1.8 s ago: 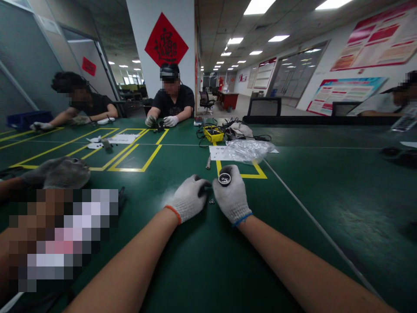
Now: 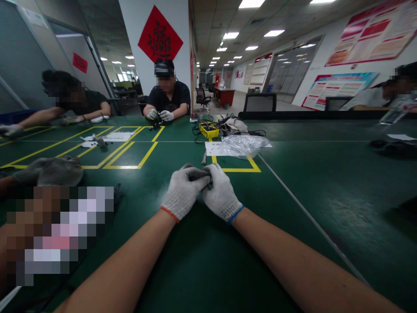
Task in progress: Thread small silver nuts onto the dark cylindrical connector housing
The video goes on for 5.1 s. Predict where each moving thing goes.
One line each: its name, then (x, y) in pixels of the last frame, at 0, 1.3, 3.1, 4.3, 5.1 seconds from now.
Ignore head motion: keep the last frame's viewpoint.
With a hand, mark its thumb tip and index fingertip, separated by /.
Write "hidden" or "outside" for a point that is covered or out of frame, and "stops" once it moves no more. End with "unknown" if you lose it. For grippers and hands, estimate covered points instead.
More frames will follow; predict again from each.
dark cylindrical connector housing: (208, 176) (217, 173) stops
left hand: (209, 178)/(209, 180) (215, 183)/(217, 171) (139, 170)/(124, 180) unknown
right hand: (203, 183)/(200, 176) (207, 176)/(207, 171) stops

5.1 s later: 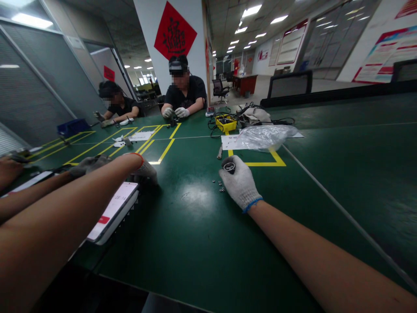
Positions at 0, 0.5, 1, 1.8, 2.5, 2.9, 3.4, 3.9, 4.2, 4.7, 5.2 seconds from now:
dark cylindrical connector housing: (229, 166) (228, 166) (227, 166) (232, 164) (233, 165) (228, 167) (226, 169) (224, 166) (222, 169) (222, 172) (219, 177)
right hand: (221, 170)/(223, 167) (221, 171)/(222, 167) (220, 171)/(222, 168) (224, 167)/(225, 164) (226, 170)/(227, 166) (221, 170)/(220, 165) (220, 176)/(219, 167) (218, 170)/(216, 161) (217, 176)/(212, 166) (219, 178)/(212, 171) (220, 183)/(212, 175)

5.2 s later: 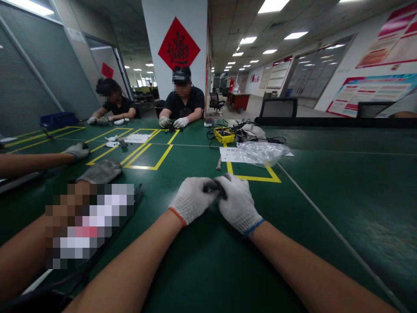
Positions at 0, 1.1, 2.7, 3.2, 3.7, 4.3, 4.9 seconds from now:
dark cylindrical connector housing: (219, 188) (217, 189) (195, 172) (196, 175) (194, 176) (192, 177) (194, 165)
left hand: (218, 191)/(218, 192) (219, 193)/(217, 196) (197, 175)/(192, 169) (199, 178)/(195, 171) (196, 178)/(194, 173) (196, 185)/(191, 181) (207, 179)/(197, 170)

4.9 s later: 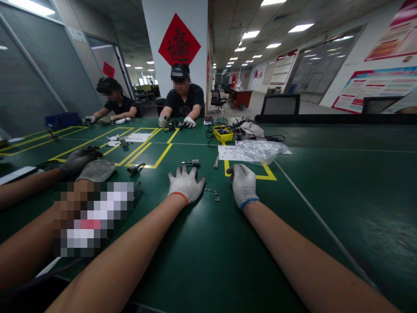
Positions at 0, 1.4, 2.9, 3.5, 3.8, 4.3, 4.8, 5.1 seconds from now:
dark cylindrical connector housing: (134, 169) hidden (226, 171) (224, 177) (224, 178) (223, 182) stops
left hand: (204, 177)/(196, 168) (164, 155)/(161, 157) (207, 187)/(209, 182) (209, 181)/(210, 181) (214, 179)/(214, 176) (219, 184)/(220, 182) (218, 185)/(220, 186) (220, 185)/(223, 186)
right hand: (234, 166)/(229, 172) (229, 165)/(225, 173) (222, 173)/(223, 165) (216, 182)/(217, 180) (215, 183)/(218, 183) (215, 189)/(216, 186) stops

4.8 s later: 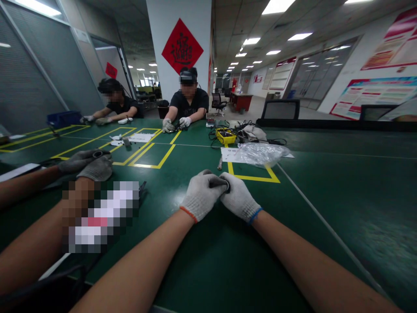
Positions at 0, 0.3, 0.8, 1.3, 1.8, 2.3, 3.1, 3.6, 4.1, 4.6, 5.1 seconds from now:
dark cylindrical connector housing: (225, 185) (227, 185) (226, 186) (227, 183) (234, 177) (232, 178) (226, 177) (227, 177) stops
left hand: (223, 186)/(226, 187) (226, 186)/(228, 188) (226, 187)/(228, 185) (223, 182)/(227, 183) (186, 172)/(177, 167) (171, 160)/(157, 155) (191, 168)/(185, 167) (206, 175)/(208, 179) (212, 180)/(219, 180) (201, 183)/(206, 175) (201, 180)/(202, 180)
right hand: (219, 191)/(218, 188) (219, 191)/(219, 188) (218, 190)/(220, 188) (220, 187)/(221, 186) (223, 180)/(226, 178) (222, 181)/(225, 181) (219, 182)/(220, 182) stops

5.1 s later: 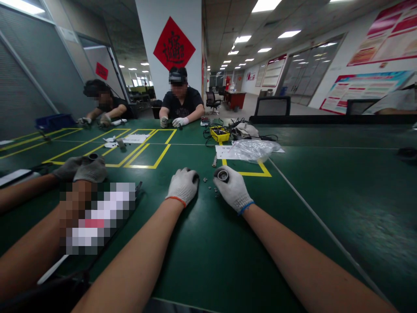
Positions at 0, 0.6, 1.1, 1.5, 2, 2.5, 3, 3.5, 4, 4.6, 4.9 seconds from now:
left hand: (196, 178)/(197, 178) (208, 174)/(211, 169) (216, 180)/(218, 179) (217, 182)/(219, 182) (216, 183)/(218, 184) (216, 183)/(218, 185) (216, 182)/(217, 183) (209, 176)/(210, 175) (199, 181)/(205, 175) (198, 177)/(201, 176) (199, 177)/(203, 174)

